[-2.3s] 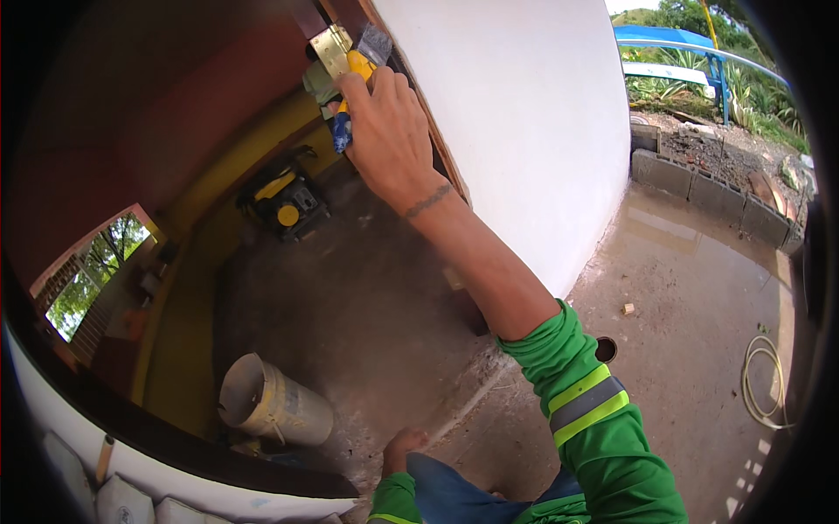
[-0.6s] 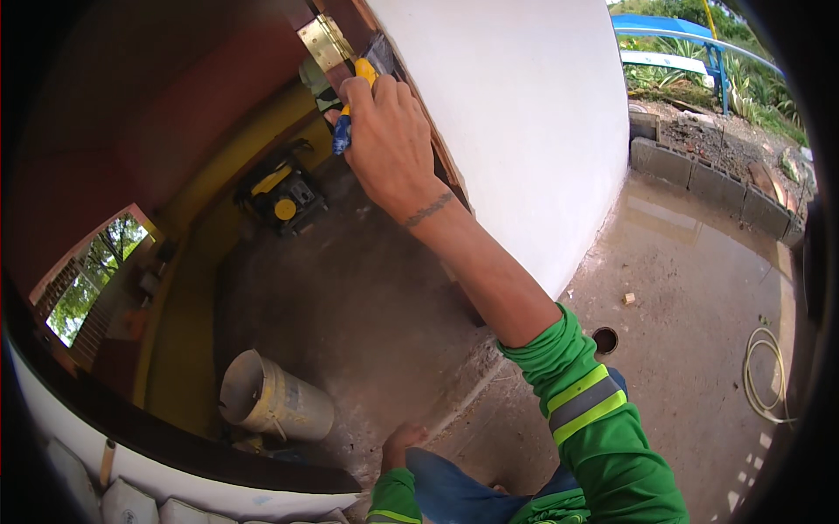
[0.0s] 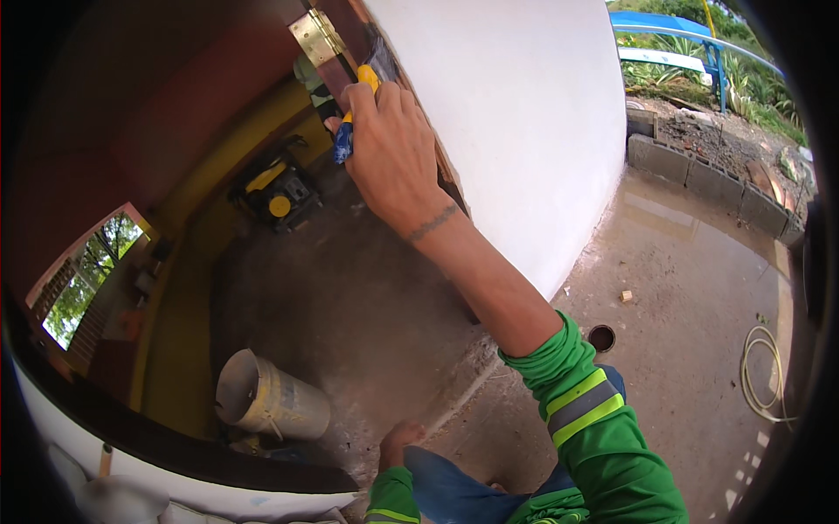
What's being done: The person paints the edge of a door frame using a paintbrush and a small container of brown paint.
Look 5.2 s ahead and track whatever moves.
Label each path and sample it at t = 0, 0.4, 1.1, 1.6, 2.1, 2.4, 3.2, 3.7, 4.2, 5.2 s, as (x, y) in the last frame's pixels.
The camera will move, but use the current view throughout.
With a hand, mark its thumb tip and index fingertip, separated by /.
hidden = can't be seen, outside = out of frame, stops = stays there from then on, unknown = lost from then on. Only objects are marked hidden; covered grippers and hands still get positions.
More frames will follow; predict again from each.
yellow and blue paintbrush: (366, 81) (374, 90) (387, 108) (399, 126) (407, 141) (412, 147) (425, 177) (397, 153) (411, 166) (401, 162)
right hand: (341, 119)/(358, 107) (344, 128)/(365, 116) (355, 147)/(377, 133) (368, 165)/(388, 147) (378, 179)/(397, 160) (382, 185)/(400, 166) (398, 214)/(414, 193) (379, 195)/(388, 168) (392, 202)/(402, 177) (378, 198)/(390, 173)

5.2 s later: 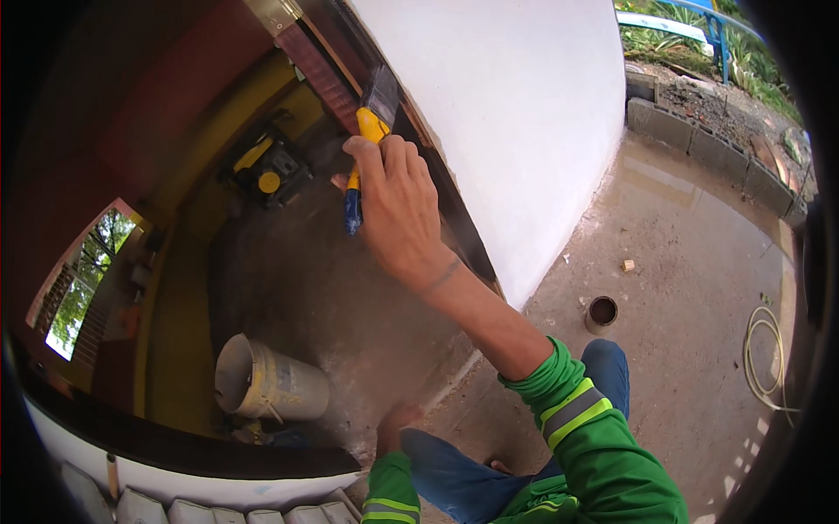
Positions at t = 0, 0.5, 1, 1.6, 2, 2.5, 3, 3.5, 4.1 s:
yellow and blue paintbrush: (371, 131) (386, 139) (402, 154) (411, 169) (419, 178) (424, 188) (431, 200) (433, 215) (432, 208)
right hand: (348, 174)/(359, 145) (361, 181)/(376, 155) (378, 196)/(393, 171) (380, 211)/(397, 184) (391, 217)/(407, 193) (396, 226)/(412, 203) (401, 237)/(418, 213) (411, 251)/(423, 228) (419, 241)/(425, 225)

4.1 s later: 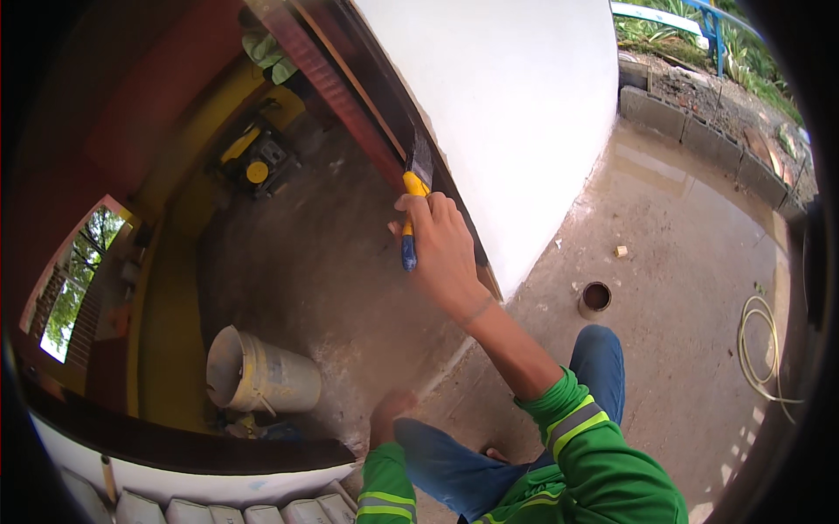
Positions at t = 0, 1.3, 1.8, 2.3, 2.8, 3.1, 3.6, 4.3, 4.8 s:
yellow and blue paintbrush: (414, 189) (402, 166) (409, 175) (406, 180) (414, 177) (413, 176) (423, 176) (421, 164) (389, 137)
left hand: (415, 394)/(416, 399) (408, 393)/(414, 400) (411, 392)/(416, 400) (408, 394)/(413, 401) (411, 392)/(415, 400) (407, 393)/(409, 400) (407, 395)/(412, 401) (401, 395)/(406, 400) (464, 348)/(461, 345)
right hand: (401, 223)/(407, 206) (411, 213)/(399, 192) (413, 213)/(400, 195) (410, 221)/(399, 201) (416, 219)/(406, 198) (405, 217)/(407, 195) (409, 213)/(415, 197) (409, 202)/(416, 185) (404, 155)/(396, 132)

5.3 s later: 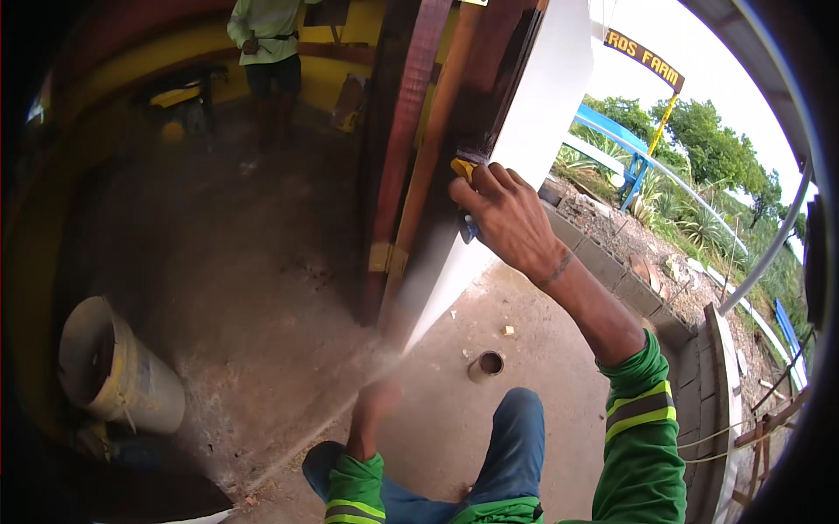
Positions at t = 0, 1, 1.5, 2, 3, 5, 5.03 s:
yellow and blue paintbrush: (464, 173) (585, 276) (566, 303) (590, 229) (517, 120) (501, 350) (501, 351)
left hand: (406, 390)/(398, 388) (430, 403)/(428, 400) (464, 387)/(455, 389) (526, 338)/(515, 340) (475, 339)/(463, 337) (510, 354)/(505, 356) (510, 354)/(505, 356)
right hand: (481, 193)/(467, 181) (589, 295)/(589, 284) (573, 313)/(568, 309) (603, 233)/(599, 231) (523, 86)/(511, 92) (506, 349)/(505, 349) (504, 350)/(503, 349)

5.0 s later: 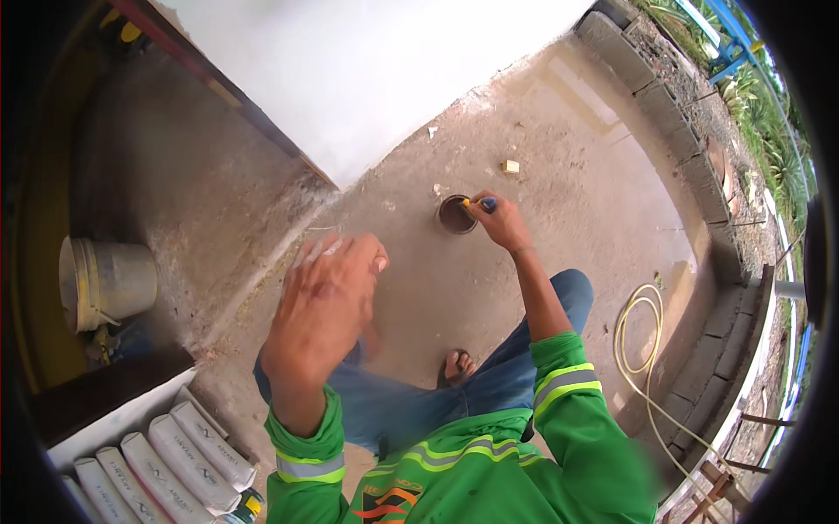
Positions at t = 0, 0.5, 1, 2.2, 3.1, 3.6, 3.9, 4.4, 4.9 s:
yellow and blue paintbrush: (469, 204) (478, 206) (485, 239) (331, 256) (301, 210) (302, 204) (302, 201) (305, 201) (309, 202)
left hand: (373, 260)/(368, 261) (361, 267)/(353, 269) (351, 260)/(347, 257) (244, 215)/(245, 213) (266, 289)/(265, 273) (273, 298)/(271, 278) (277, 297)/(275, 277) (280, 298)/(279, 277) unknown
right hand: (473, 205)/(476, 202) (480, 210)/(482, 207) (506, 244)/(492, 240) (327, 284)/(327, 271) (292, 228)/(307, 213) (294, 223)/(309, 208) (293, 221)/(309, 207) (297, 222)/(312, 207) (300, 222)/(315, 208)

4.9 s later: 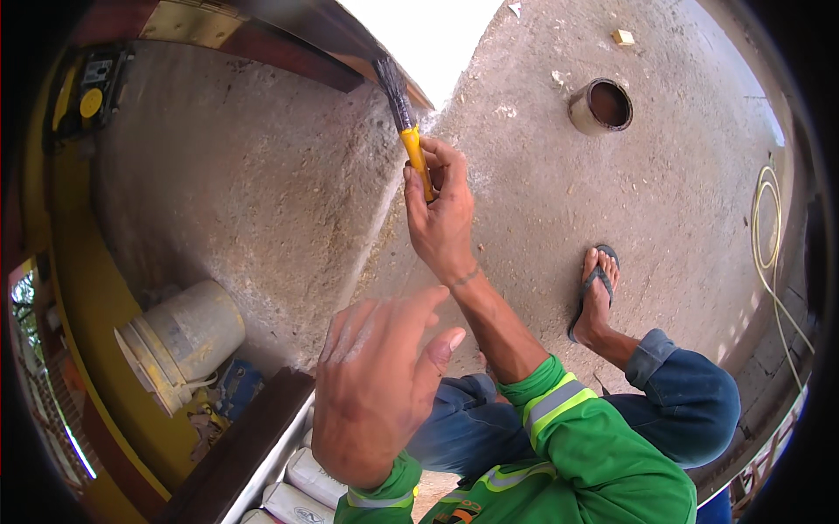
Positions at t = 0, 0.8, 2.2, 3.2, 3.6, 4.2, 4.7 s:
yellow and blue paintbrush: (410, 138) (420, 138) (402, 159) (406, 133) (410, 134) (421, 139) (429, 140)
right hand: (410, 173)/(425, 144) (422, 169)/(433, 144) (404, 193)/(416, 161) (405, 170)/(419, 142) (414, 165)/(425, 141) (425, 167)/(433, 146) (433, 166)/(440, 146)

